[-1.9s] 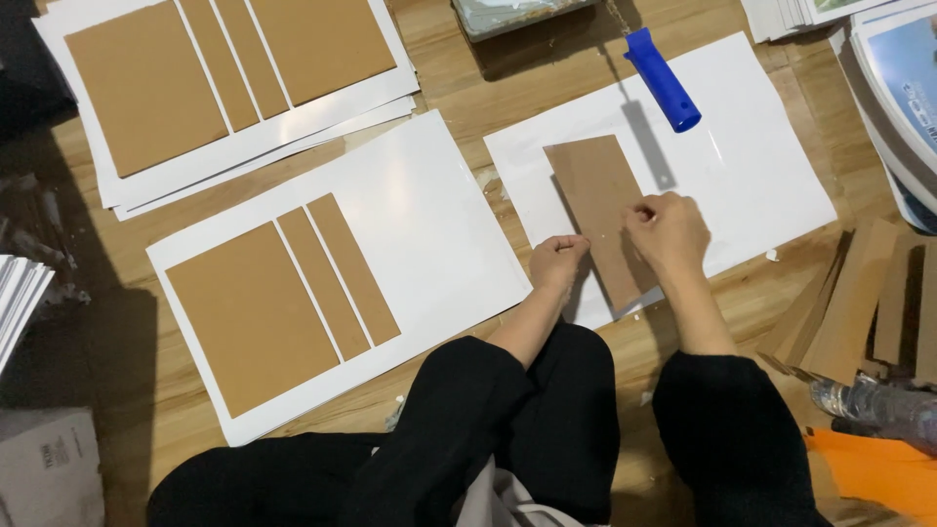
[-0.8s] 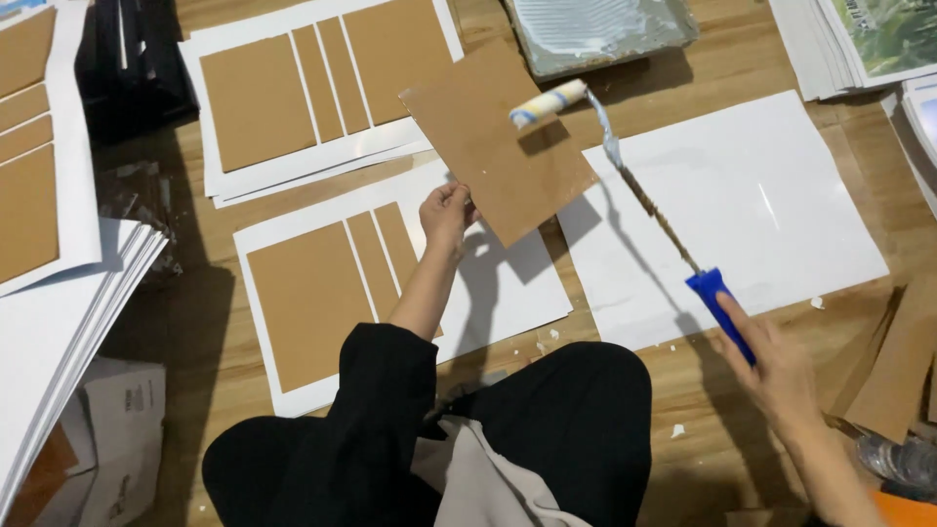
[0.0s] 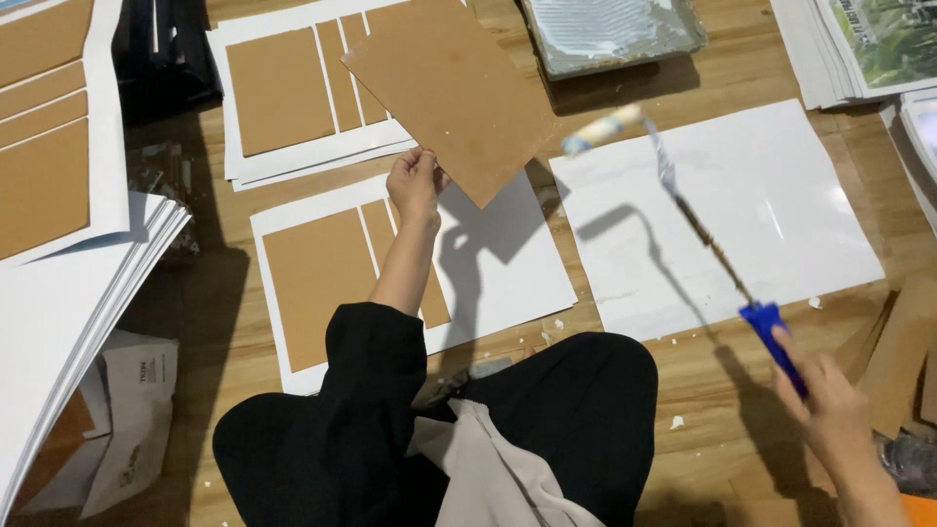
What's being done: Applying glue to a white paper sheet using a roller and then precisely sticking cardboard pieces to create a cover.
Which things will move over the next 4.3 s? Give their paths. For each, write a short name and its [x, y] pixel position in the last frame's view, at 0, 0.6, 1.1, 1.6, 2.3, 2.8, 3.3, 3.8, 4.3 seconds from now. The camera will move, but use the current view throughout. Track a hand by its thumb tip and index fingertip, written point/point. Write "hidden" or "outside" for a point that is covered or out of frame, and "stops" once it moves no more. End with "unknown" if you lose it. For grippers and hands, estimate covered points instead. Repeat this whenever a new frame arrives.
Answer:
large brown cardboard panel: [449, 100] [475, 170] [431, 165] [495, 208] [490, 228] stops
glue roller with blue handle: [760, 316] [687, 107] stops
left hand: [428, 152]/[427, 151] [462, 215]/[458, 215] [445, 193]/[439, 192] [425, 242]/[425, 247] [446, 261]/[446, 260] [443, 260]/[444, 259] [441, 260]/[442, 259] [442, 256]/[436, 254] [464, 303]/[444, 261]
right hand: [778, 371]/[781, 333] [559, 167]/[566, 162] [461, 191]/[463, 203] [557, 233]/[561, 232] [546, 254]/[551, 254] stops

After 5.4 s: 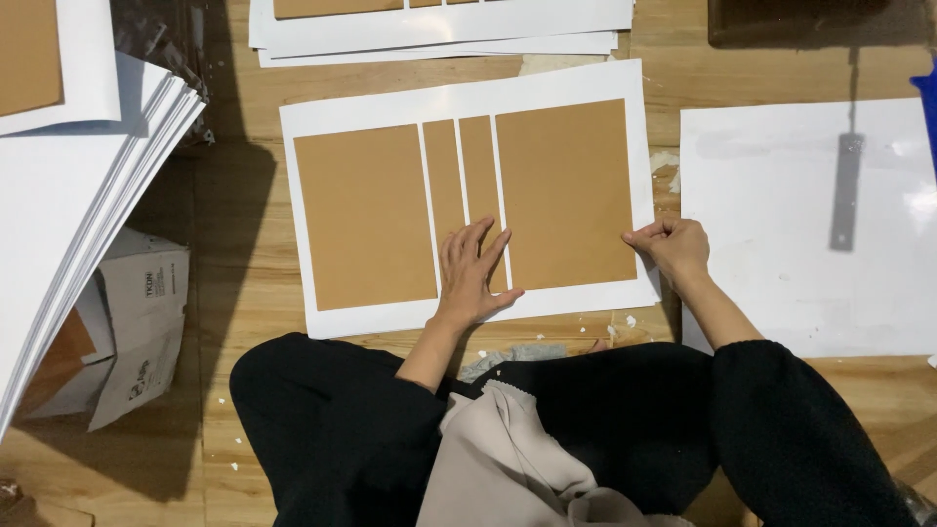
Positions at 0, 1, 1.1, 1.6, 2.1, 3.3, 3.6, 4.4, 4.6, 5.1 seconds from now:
large brown cardboard panel: [565, 195] [566, 195] [567, 194] [567, 194] [574, 194] [573, 201] [573, 200] [587, 200] stops
left hand: [524, 292]/[510, 231] [525, 291]/[512, 232] [526, 292]/[512, 232] [526, 292]/[512, 232] [517, 300]/[498, 238] [520, 296]/[513, 257] [520, 296]/[506, 249] [417, 221]/[404, 183] [418, 221]/[404, 183] [411, 201]/[403, 169]
right hand: [629, 240]/[642, 241] [629, 238]/[643, 242] [631, 238]/[643, 242] [631, 238]/[644, 242] [635, 240]/[647, 242] [632, 245]/[645, 249] [633, 244]/[643, 247] [513, 199]/[531, 154] [514, 198]/[531, 153] [518, 187]/[532, 151]

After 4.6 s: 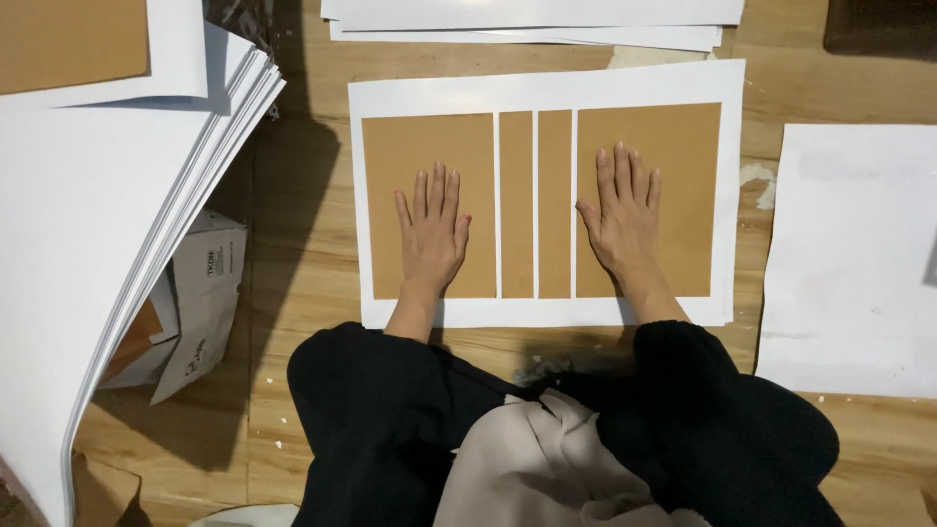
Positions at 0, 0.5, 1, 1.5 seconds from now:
left hand: [469, 216]/[457, 174] [463, 195]/[457, 160] [467, 180]/[468, 143] [387, 285]/[359, 273]
right hand: [576, 201]/[599, 154] [582, 189]/[600, 151] [598, 158]/[598, 136] [728, 266]/[738, 263]

